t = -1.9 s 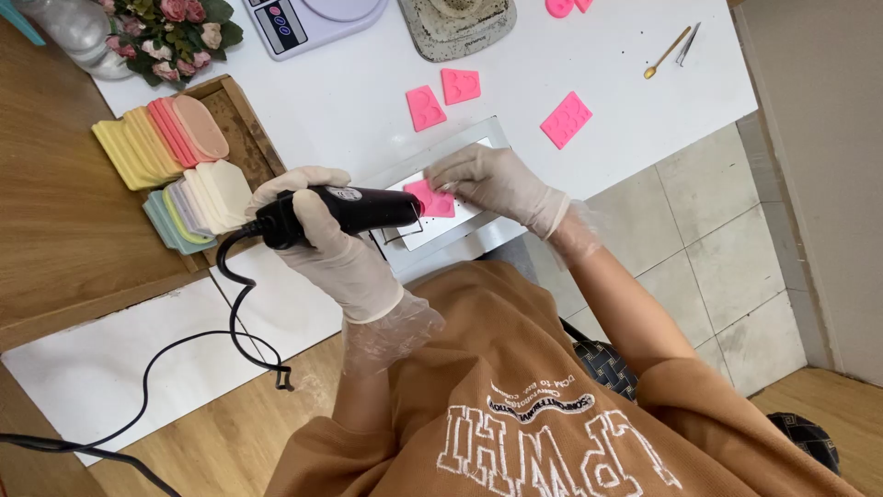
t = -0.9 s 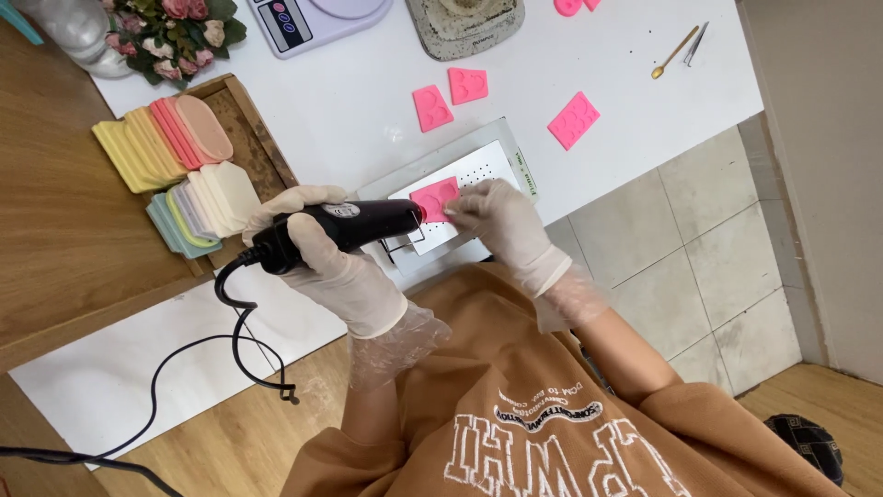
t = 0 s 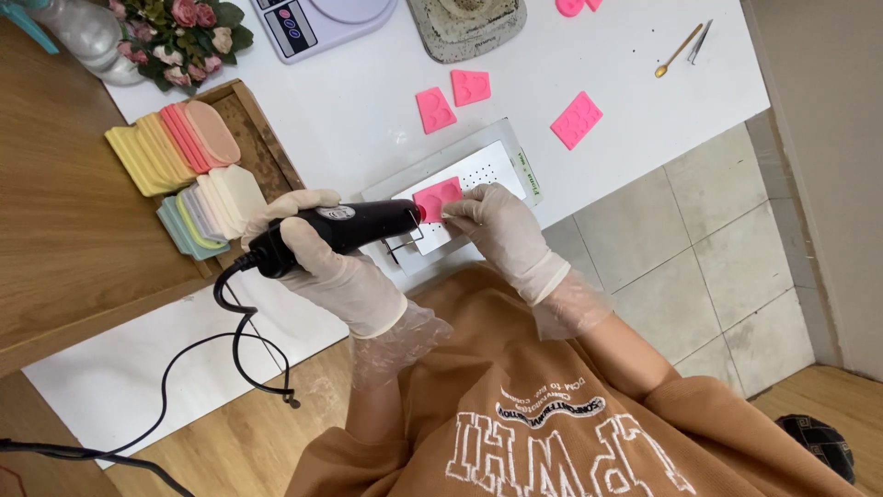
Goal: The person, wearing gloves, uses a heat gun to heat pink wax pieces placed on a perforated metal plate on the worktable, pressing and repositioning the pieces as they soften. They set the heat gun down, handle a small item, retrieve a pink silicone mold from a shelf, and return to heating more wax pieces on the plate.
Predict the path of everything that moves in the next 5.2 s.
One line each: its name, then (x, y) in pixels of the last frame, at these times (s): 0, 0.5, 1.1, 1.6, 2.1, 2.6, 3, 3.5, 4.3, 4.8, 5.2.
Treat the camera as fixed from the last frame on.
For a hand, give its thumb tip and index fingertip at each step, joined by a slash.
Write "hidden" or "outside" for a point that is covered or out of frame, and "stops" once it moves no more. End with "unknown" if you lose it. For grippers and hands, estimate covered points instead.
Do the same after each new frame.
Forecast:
black heat gun: (338, 229) (335, 231) (331, 229) (337, 233) (334, 233) (324, 247) (318, 253) (331, 262) (380, 337) (373, 267) (377, 260)
crumpled white tissue: hidden hidden hidden hidden hidden hidden hidden hidden hidden (476, 127) (473, 148)
left hand: (287, 218)/(294, 207) (277, 223)/(275, 211) (268, 222)/(279, 209) (276, 230)/(287, 217) (269, 235)/(286, 219) (257, 257)/(281, 240) (248, 266)/(265, 245) (270, 270)/(280, 251) (335, 376)/(334, 357) (318, 286)/(324, 271) (332, 262)/(331, 256)
right hand: (450, 221)/(446, 210) (437, 196)/(432, 186) (444, 205)/(439, 198) (441, 203)/(435, 194) (447, 224)/(443, 211) (462, 205)/(454, 193) (462, 182)/(455, 172) (451, 195)/(455, 203) (414, 187)/(414, 181) (477, 128)/(475, 122) (472, 151)/(462, 142)

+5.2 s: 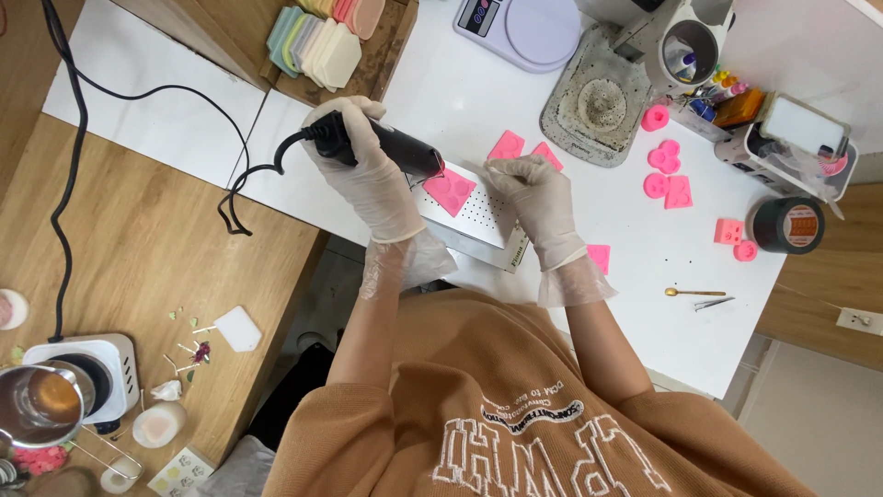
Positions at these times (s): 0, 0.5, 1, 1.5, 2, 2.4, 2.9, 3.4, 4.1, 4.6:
black heat gun: (378, 145) (309, 169) (300, 176) (298, 182) (302, 187) (306, 187) (303, 185) (308, 183) (318, 180) (338, 178)
pink trapezoid silicone mold: (450, 191) (437, 196) (434, 176) (425, 171) (424, 169) (424, 165) (431, 155) (436, 141) (430, 185) (430, 185)
crumpled white tissue: (495, 175) hidden hidden hidden hidden hidden (467, 147) (473, 168) (482, 197) (478, 201)
left hand: (351, 107)/(351, 108) (259, 145)/(286, 142) (246, 154)/(268, 148) (236, 160)/(254, 154) (247, 167)/(261, 156) (251, 166)/(266, 159) (242, 166)/(255, 158) (250, 162)/(266, 155) (248, 155)/(269, 149) (273, 148)/(296, 144)
right hand: (493, 176)/(492, 165) (427, 185)/(420, 176) (422, 212)/(422, 207) (443, 178)/(443, 173) (435, 193)/(432, 187) (438, 167)/(438, 158) (464, 155)/(464, 144) (443, 158)/(445, 150) (503, 189)/(487, 189) (500, 200)/(477, 200)

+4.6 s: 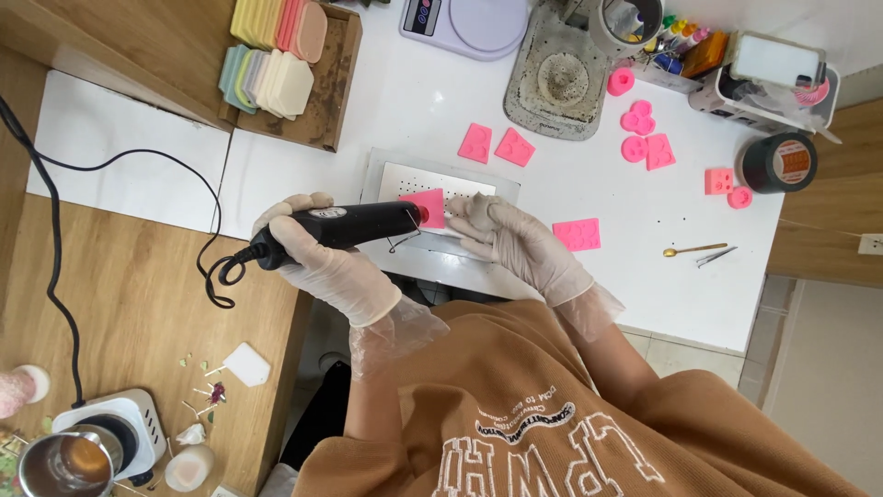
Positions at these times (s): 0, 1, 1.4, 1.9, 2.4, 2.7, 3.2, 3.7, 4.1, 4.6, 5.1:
black heat gun: (339, 226) (341, 234) (338, 233) (354, 232) (334, 237) (329, 244) stops
crumpled white tissue: (473, 211) (486, 224) (494, 212) (486, 215) hidden hidden hidden hidden hidden hidden hidden
left hand: (278, 217)/(296, 207) (276, 228)/(296, 217) (280, 226)/(293, 216) (332, 221)/(317, 211) (292, 229)/(292, 219) (286, 234)/(296, 228) (282, 237)/(288, 228) (279, 242)/(285, 233) stops
right hand: (493, 206)/(472, 210) (500, 224)/(482, 222) (506, 217)/(506, 213) (492, 222)/(491, 211) (448, 224)/(443, 210) (440, 217)/(436, 211) (438, 218)/(436, 211) (432, 201)/(426, 192) (421, 209)/(412, 198) (444, 225)/(434, 210) (464, 180)/(469, 177)

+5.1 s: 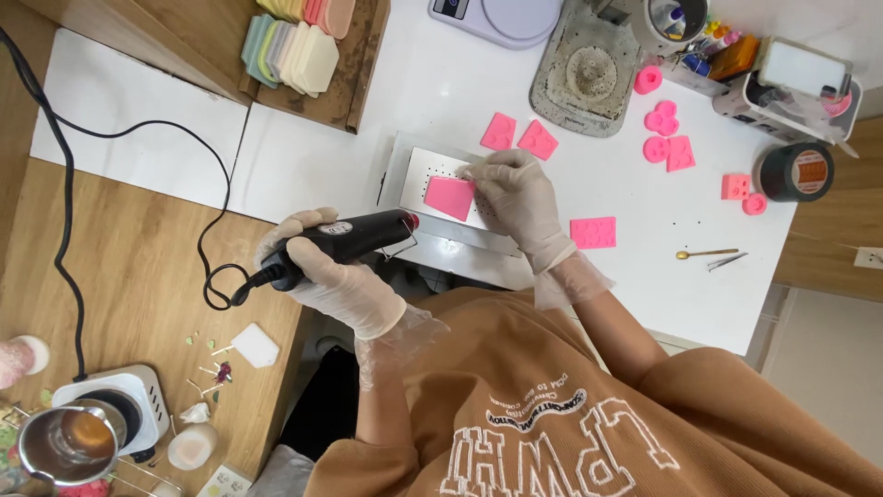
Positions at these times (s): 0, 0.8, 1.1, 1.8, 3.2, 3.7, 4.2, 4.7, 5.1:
pink trapezoid silicone mold: (448, 196) (456, 213) (466, 230) (475, 228) (478, 202) (473, 211) (477, 227) (480, 232) (459, 210)
crumpled white tissue: hidden hidden hidden hidden (500, 222) (491, 229) (503, 244) (505, 248) (485, 236)
left hand: (293, 240)/(298, 226) (281, 240)/(293, 226) (237, 251)/(274, 241) (247, 253)/(280, 242) (237, 256)/(278, 234) (246, 252)/(282, 232) (241, 251)/(291, 228) (243, 246)/(285, 228) (246, 237)/(281, 230)
right hand: (477, 179)/(482, 175) (470, 244)/(462, 227) (480, 253)/(474, 242) (491, 247)/(487, 240) (507, 215)/(502, 199) (503, 229)/(493, 214) (511, 244)/(501, 244) (514, 248)/(504, 250) (484, 248)/(485, 243)

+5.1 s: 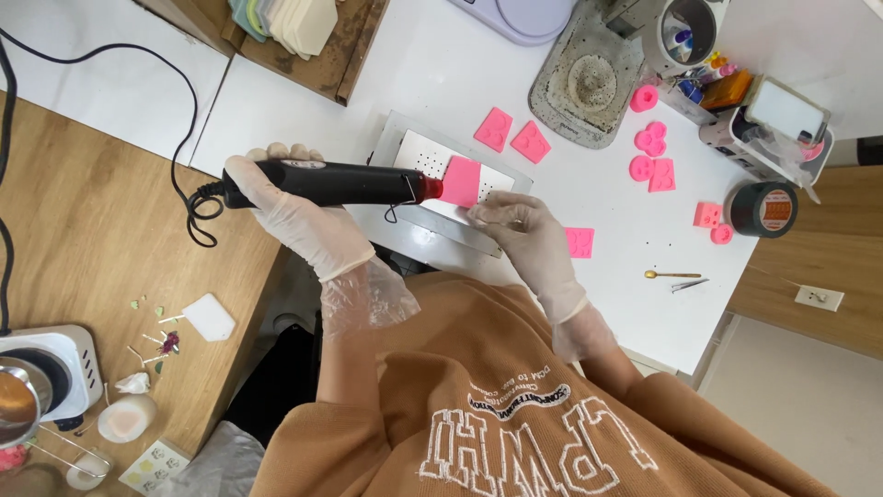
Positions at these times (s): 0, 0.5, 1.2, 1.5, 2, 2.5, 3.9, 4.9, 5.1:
black heat gun: (333, 185) (257, 228) (172, 223) (214, 232) (317, 245) hidden (204, 217) (269, 247) (281, 240)
pink trapezoid silicone mold: (461, 181) (454, 180) (457, 195) (457, 195) (457, 195) (459, 195) (480, 208) stops
crumpled white tissue: (481, 214) (485, 210) (490, 205) (486, 235) (477, 234) (469, 233) (505, 215) (522, 222) (522, 220)
left hand: (231, 160)/(269, 161) (228, 170)/(267, 166) (259, 166)/(282, 171) (266, 165)/(288, 168) (260, 151)/(285, 155) (241, 169)/(270, 172) (269, 149)/(234, 129) (272, 254)/(260, 224) (277, 250)/(251, 231)
right hand: (479, 225)/(479, 221) (489, 201)/(477, 209) (506, 223)/(500, 209) (494, 252)/(488, 237) (486, 214)/(448, 175) (471, 233)/(460, 214) (524, 221)/(521, 230) (524, 220)/(526, 183) (524, 222)/(520, 195)

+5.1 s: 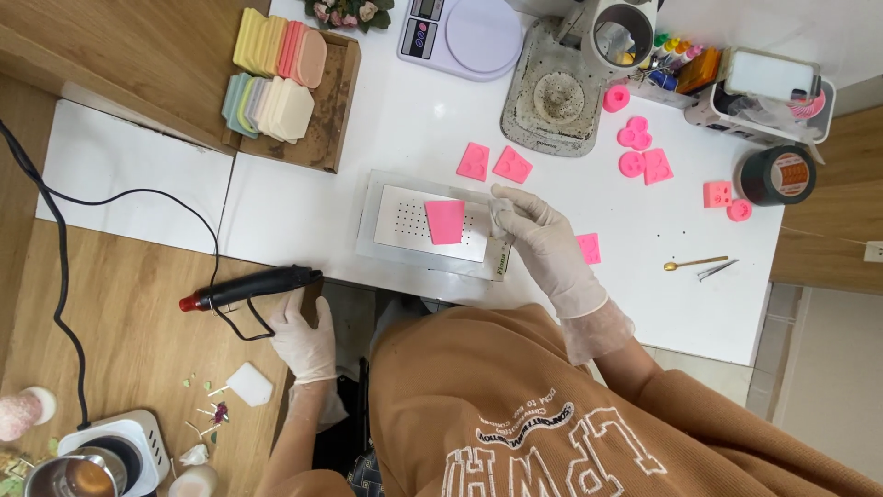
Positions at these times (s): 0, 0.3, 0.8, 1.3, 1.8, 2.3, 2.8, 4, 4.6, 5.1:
pink trapezoid silicone mold: (444, 221) (444, 221) (444, 221) (444, 221) (444, 221) (444, 221) (444, 221) (447, 202) (456, 208) (457, 199)
crumpled white tissue: (502, 215) (483, 236) (483, 242) (490, 240) (493, 240) (491, 246) (493, 249) (485, 183) (485, 191) (502, 193)
left hand: (320, 300)/(295, 289) (328, 304)/(327, 310) (476, 256)/(477, 233) (480, 250)/(469, 225) (483, 258)/(469, 227) (493, 282)/(468, 236) (472, 246)/(497, 235) (477, 220)/(430, 181) (467, 211)/(464, 193) (454, 211)/(455, 177)
right hand: (502, 216)/(495, 193) (498, 235)/(507, 221) (490, 259)/(507, 235) (490, 274)/(487, 206) (494, 257)/(485, 219) (502, 235)/(492, 224) (503, 295)/(476, 280) (482, 185)/(484, 165) (490, 198)/(493, 183) (510, 214)/(505, 192)

